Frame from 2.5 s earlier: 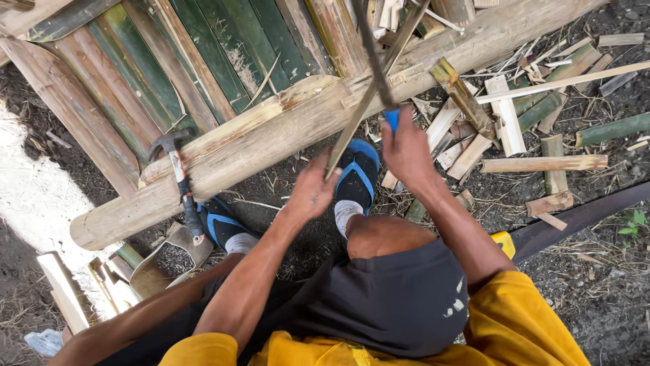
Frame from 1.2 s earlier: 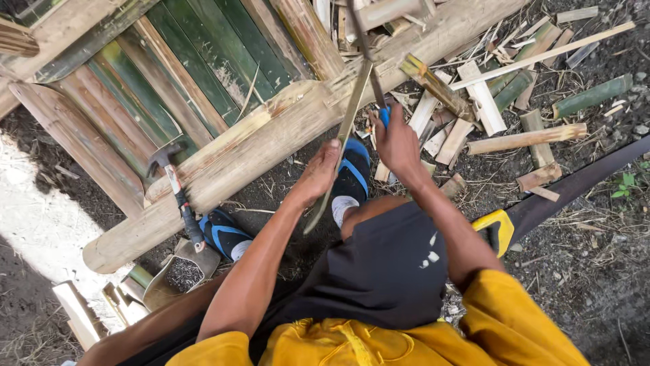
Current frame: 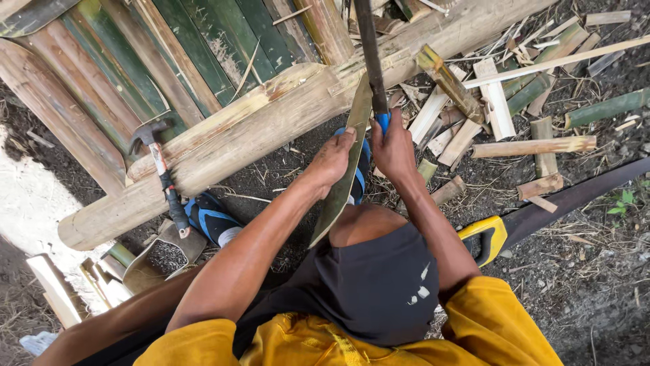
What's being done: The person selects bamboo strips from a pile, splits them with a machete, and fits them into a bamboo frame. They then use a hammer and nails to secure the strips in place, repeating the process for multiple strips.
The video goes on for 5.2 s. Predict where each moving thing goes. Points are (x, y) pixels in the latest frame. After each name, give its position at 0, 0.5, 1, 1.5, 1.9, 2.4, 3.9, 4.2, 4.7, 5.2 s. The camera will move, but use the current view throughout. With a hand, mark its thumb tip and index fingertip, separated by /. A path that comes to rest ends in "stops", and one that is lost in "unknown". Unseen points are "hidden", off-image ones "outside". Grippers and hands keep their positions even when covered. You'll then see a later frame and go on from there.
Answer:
machete with blue handle: (373, 63) (382, 67) (377, 72) (383, 72) (366, 65) (368, 79) (373, 99) stops
tapered green bamboo strip: (348, 163) (347, 161) (342, 164) (338, 167) (328, 164) (309, 154) outside (259, 19) (278, 22) (271, 24)
left hand: (351, 127)/(360, 138) (349, 129)/(355, 139) (344, 133)/(351, 148) (340, 138)/(346, 153) (333, 138)/(334, 150) (316, 131)/(308, 147) (348, 8)/(327, 2) (253, 43)/(282, 25) (259, 29)/(293, 33) (262, 36)/(293, 35)
right hand: (374, 122)/(387, 112) (382, 126)/(394, 113) (380, 130)/(392, 121) (383, 129)/(396, 119) (370, 120)/(381, 112) (374, 140)/(376, 133) (353, 138)/(353, 146) stops

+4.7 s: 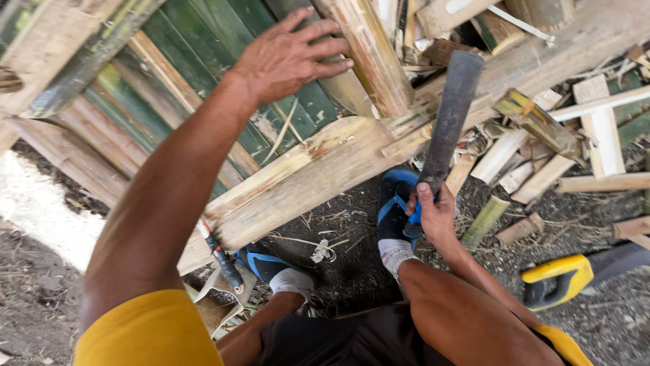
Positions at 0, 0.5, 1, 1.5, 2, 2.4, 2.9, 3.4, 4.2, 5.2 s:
machete with blue handle: (447, 134) (449, 135) (449, 135) (458, 127) (458, 140) (423, 144) (454, 154) (445, 147) (400, 250) (404, 195)
tapered green bamboo strip: (327, 53) (318, 53) (327, 55) (328, 43) (328, 59) (396, 210) (435, 219) (453, 213) (442, 212) (458, 234)
left hand: (304, 65)/(347, 63) (308, 68)/(346, 62) (318, 84)/(349, 59) (331, 22)/(291, 39) (334, 38)/(294, 39) (388, 182)/(411, 192) (435, 189)/(456, 204) (443, 209)/(467, 221) (442, 227)/(452, 239) (449, 240)/(471, 255)
right hand: (422, 184)/(420, 188) (422, 186)/(421, 190) (422, 184)/(419, 188) (428, 182)/(425, 186) (438, 201)/(440, 196) (460, 224)/(468, 202) (486, 234)/(495, 209) (485, 227)/(491, 201) (484, 258)/(484, 239) (489, 263)/(487, 242)

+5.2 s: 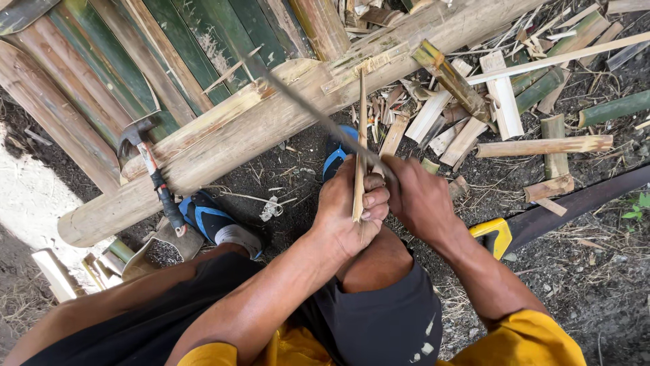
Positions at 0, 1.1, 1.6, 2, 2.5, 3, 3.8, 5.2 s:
machete with blue handle: (320, 117) (349, 113) (449, 97) (443, 91) (446, 90) (450, 85) (392, 58) (430, 107)
tapered green bamboo strip: (361, 147) (391, 180) (358, 53) (367, 66) (384, 101) (399, 105) (403, 95) (370, 147)
left hand: (355, 156)/(371, 164) (335, 94)/(351, 100) (350, 41)/(344, 12) (361, 66)/(376, 41) (372, 99)/(387, 79) (380, 106)/(391, 90) (385, 98)/(392, 76) (356, 130)/(373, 138)
right hand: (390, 180)/(386, 158) (399, 183)/(404, 166) (434, 175)/(445, 176) (431, 174)/(443, 173) (439, 171)/(452, 168) (447, 162)/(467, 154) (418, 131)/(435, 126) (418, 186)/(427, 181)

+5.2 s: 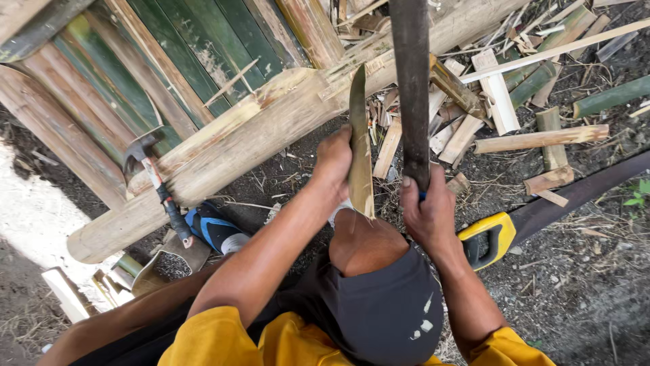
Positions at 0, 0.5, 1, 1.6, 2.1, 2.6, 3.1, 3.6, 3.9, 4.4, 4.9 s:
machete with blue handle: (414, 102) (361, 128) (360, 107) (406, 125) (363, 106) (420, 101) (427, 110) (429, 114) (425, 118) (435, 113) (435, 113)
tapered green bamboo strip: (361, 144) (374, 160) (376, 155) (375, 152) (377, 151) (302, 113) (264, 33) (258, 31) (251, 41) (222, 46) (222, 46)
left hand: (346, 129)/(363, 136) (359, 132)/(377, 139) (360, 134)/(380, 137) (363, 133)/(383, 136) (363, 136)/(381, 142) (291, 97)/(282, 90) (256, 20)/outside (270, 36)/(236, 2) (273, 48)/(241, 8) (131, 134)/(129, 131) (240, 269)/(236, 263)
right hand: (408, 178)/(416, 173) (408, 203)/(415, 189) (407, 185)/(411, 177) (406, 182)/(414, 172) (396, 170)/(399, 154) (403, 161)/(413, 154) (399, 158)/(407, 156) (397, 157)/(407, 151) (400, 158)/(410, 155) (302, 128)/(290, 115) (178, 184)/(159, 162)

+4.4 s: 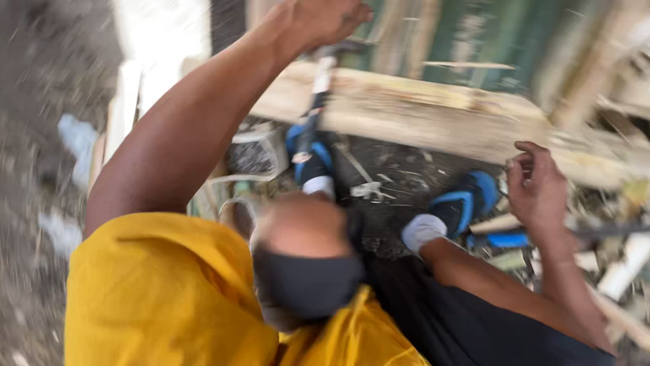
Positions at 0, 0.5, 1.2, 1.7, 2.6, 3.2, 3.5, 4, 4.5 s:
tapered green bamboo strip: (564, 56) (564, 56) (564, 56) (588, 42) (626, 21) (615, 24) (618, 21) stops
claw hammer with red and black handle: (319, 91) (319, 91) (509, 78) outside outside outside outside outside outside
left hand: (365, 23)/(361, 16) (268, 193)/(266, 184) (262, 224)/(257, 218) (628, 111)/(609, 103) outside outside outside outside outside
right hand: (514, 164)/(520, 146) (347, 100)/(346, 65) (495, 85)/(513, 74) outside outside outside outside outside outside

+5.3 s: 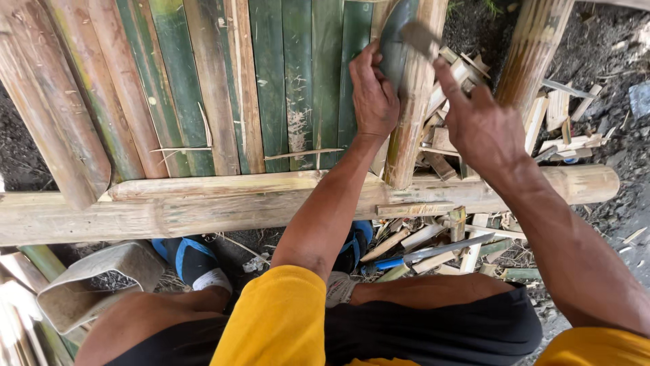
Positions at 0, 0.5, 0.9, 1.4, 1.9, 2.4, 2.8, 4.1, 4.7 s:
tapered green bamboo strip: (391, 76) (395, 81) (395, 83) (391, 84) (375, 99) (375, 99) (375, 99) (363, 94) (364, 92)
claw hammer with red and black handle: (437, 59) (437, 100) (450, 65) (450, 73) (447, 165) (437, 185) (433, 190) (408, 165) (399, 156)
left hand: (378, 82)/(373, 47) (381, 82)/(377, 41) (380, 85)/(379, 42) (379, 78)/(378, 37) (431, 200)/(441, 188) (417, 222)/(428, 216) (417, 222)/(432, 213) (372, 125)/(365, 120) (375, 123)/(363, 112)
right hand: (462, 110)/(444, 68) (451, 121)/(437, 92) (465, 110)/(460, 68) (455, 117)/(461, 72) (449, 180)/(450, 161) (442, 199)/(434, 184) (443, 200)/(423, 189) (423, 190)/(425, 180) (412, 185)/(415, 182)

